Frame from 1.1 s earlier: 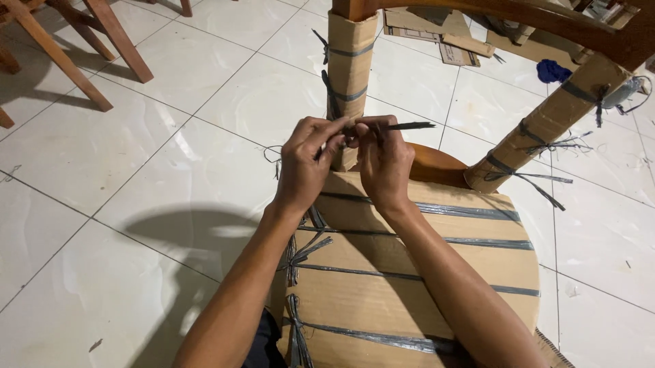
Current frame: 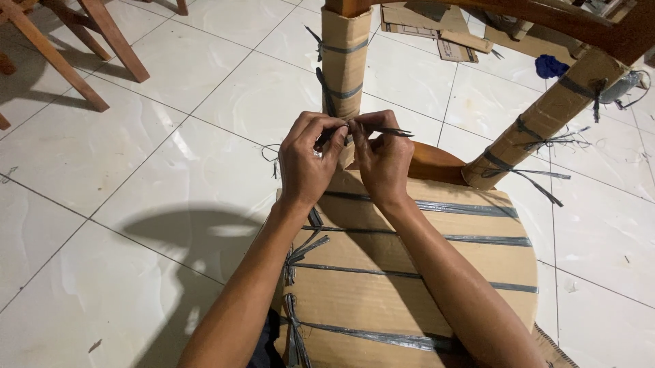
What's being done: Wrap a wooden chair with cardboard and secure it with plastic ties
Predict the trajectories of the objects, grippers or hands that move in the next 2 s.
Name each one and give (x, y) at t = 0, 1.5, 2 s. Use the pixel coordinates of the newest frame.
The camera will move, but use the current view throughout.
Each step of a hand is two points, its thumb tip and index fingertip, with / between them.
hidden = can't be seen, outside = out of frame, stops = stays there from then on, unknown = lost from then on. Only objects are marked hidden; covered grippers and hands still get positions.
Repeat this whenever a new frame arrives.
left hand: (345, 126)/(343, 126) (336, 140)/(336, 138) (326, 131)/(322, 132)
right hand: (353, 122)/(357, 120) (336, 130)/(346, 125) (357, 119)/(360, 122)

